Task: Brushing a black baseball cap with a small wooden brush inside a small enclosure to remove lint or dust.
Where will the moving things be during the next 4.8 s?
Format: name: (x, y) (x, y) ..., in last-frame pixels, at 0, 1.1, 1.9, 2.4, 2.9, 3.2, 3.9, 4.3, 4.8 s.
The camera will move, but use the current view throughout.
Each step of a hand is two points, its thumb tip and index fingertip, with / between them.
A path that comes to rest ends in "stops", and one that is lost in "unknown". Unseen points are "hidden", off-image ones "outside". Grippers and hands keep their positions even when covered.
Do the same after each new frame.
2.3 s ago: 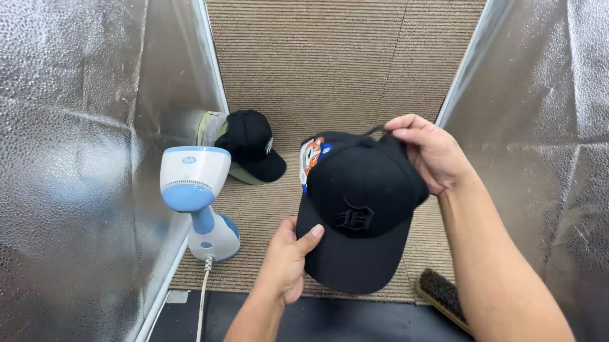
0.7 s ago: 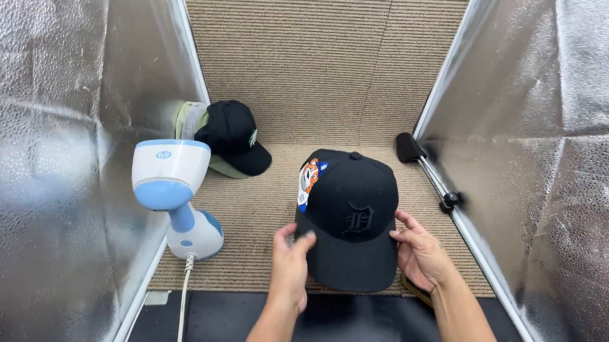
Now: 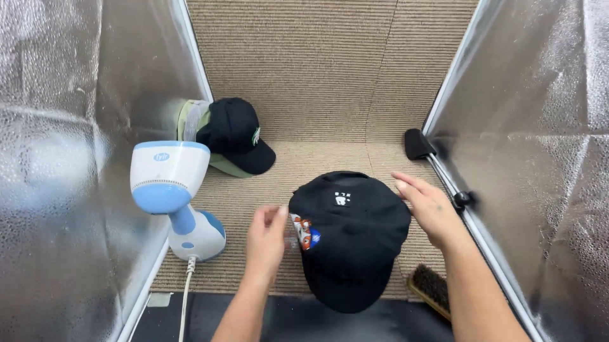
black baseball cap with tiger patch: (348, 237) (351, 233) (346, 231) (354, 240) (353, 236) (351, 240) (349, 236) (348, 237) (335, 243)
left hand: (284, 208)/(280, 209) (327, 165)/(322, 168) (320, 164)/(320, 170) (326, 180)/(325, 182) (306, 238)/(305, 244) (311, 263)/(315, 267) (313, 247)/(316, 255) (313, 247)/(311, 262) (300, 267)/(296, 260)
right hand: (398, 182)/(392, 172) (364, 163)/(370, 169) (355, 165)/(353, 167) (353, 176)/(352, 176) (360, 167)/(356, 172) (362, 170)/(360, 180) (386, 184)/(384, 198) (390, 190)/(389, 200) (390, 234)/(382, 226)

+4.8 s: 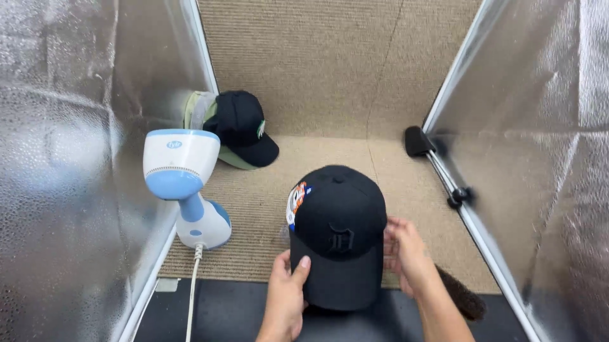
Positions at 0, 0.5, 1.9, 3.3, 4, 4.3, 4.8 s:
black baseball cap with tiger patch: (338, 235) (339, 238) (341, 282) (345, 257) (353, 328) (349, 339) (349, 339)
wooden bristle brush: (457, 294) (457, 294) (457, 294) (457, 294) (457, 294) (452, 264) (447, 226)
left hand: (305, 257)/(300, 250) (311, 262)/(288, 239) (279, 279)/(267, 260) (333, 202)/(329, 210) (300, 277)/(290, 253) (293, 326)/(264, 292) outside/(356, 328)
right hand: (392, 227)/(384, 219) (374, 250)/(388, 226) (359, 202)/(360, 207) (347, 209)/(341, 209) (402, 247)/(386, 271) (414, 248)/(405, 240) (480, 227)/(493, 232)

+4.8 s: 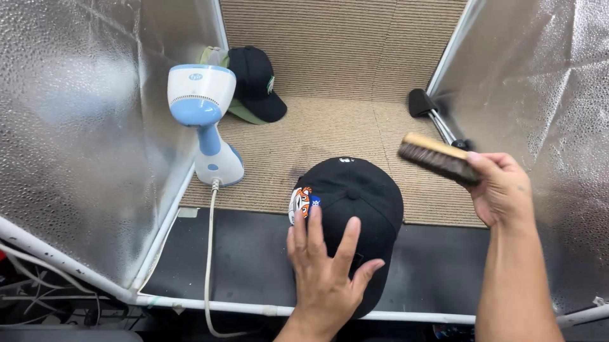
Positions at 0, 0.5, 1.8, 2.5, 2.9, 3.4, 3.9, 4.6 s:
wooden bristle brush: (442, 159) (347, 164) (332, 147) (333, 159) (372, 141) (356, 138) (384, 156) (390, 164)
left hand: (382, 260)/(356, 222) (382, 249)/(359, 219) (382, 243)/(361, 214) stops
right hand: (471, 155)/(483, 159) (357, 183)/(341, 160) (337, 159)/(330, 150) (341, 162)/(331, 155) (378, 140)/(369, 129) (363, 136)/(357, 126) (392, 152)/(390, 150) (395, 155)/(381, 155)

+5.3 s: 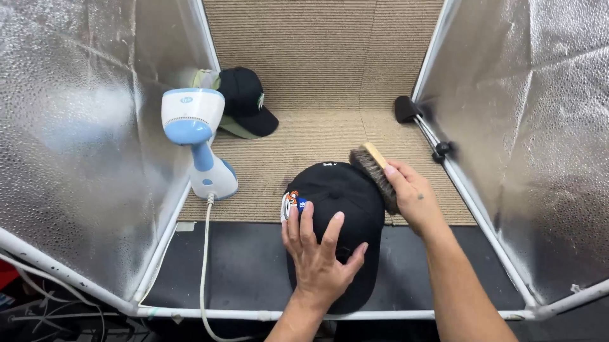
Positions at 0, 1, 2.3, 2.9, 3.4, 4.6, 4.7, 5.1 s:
wooden bristle brush: (377, 175) (368, 178) (353, 158) (341, 151) (383, 181) (375, 149) (346, 167) (344, 169)
left hand: (366, 243)/(341, 216) (366, 242)/(341, 214) (365, 241)/(341, 214) (365, 241)/(340, 213) (367, 242)/(342, 214) (347, 228)/(326, 199) (357, 220)/(322, 175) (341, 190)/(339, 161)
right hand: (389, 168)/(378, 165) (381, 175)/(371, 161) (357, 150)/(350, 153) (344, 153)/(342, 145) (364, 168)/(369, 181) (367, 167)/(394, 142) (334, 198)/(366, 180) (335, 231)/(338, 218)

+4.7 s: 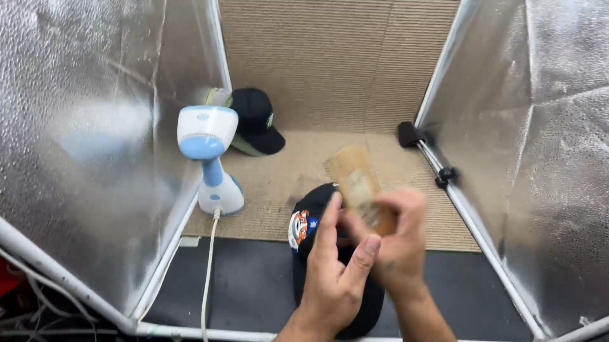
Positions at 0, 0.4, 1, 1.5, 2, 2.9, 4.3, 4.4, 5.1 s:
wooden bristle brush: (360, 190) (356, 192) (350, 176) (364, 190) (285, 197) (304, 190) (360, 182) (330, 180) (388, 202)
left hand: (372, 243)/(336, 196) (352, 212)/(350, 184) (353, 178)/(349, 171) (357, 207)/(358, 185) (283, 207)/(275, 193) (301, 194)/(298, 181) (360, 179)/(361, 178) (332, 179)/(320, 182) (380, 215)/(382, 199)
right hand: (347, 220)/(379, 204) (346, 252)/(349, 240) (338, 262)/(347, 241) stops

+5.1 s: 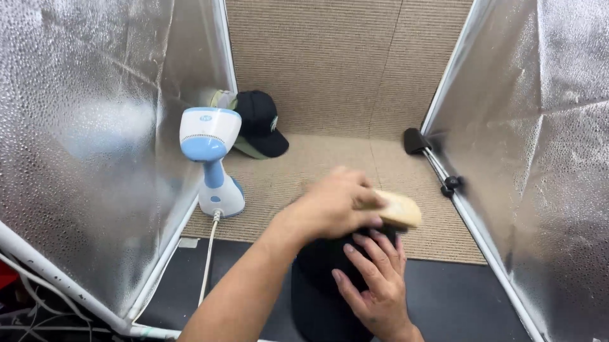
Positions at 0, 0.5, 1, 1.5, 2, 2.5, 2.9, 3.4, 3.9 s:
wooden bristle brush: (390, 210) (323, 177) (352, 178) (322, 175) (308, 203) (335, 257) (336, 279) (363, 303) (320, 246)
left hand: (381, 223)/(383, 207) (326, 172)/(314, 177) (345, 181)/(347, 169) (315, 176)/(316, 171) (310, 216)/(303, 195) (340, 288)/(308, 250) (334, 304)/(311, 270) (352, 313)/(345, 286) (324, 273)/(300, 240)
right hand: (337, 270)/(347, 249) (336, 270)/(345, 249) (336, 270)/(345, 249) (336, 269)/(346, 249) (353, 241)/(356, 235) (334, 192)/(348, 198) (337, 195)/(335, 191) stops

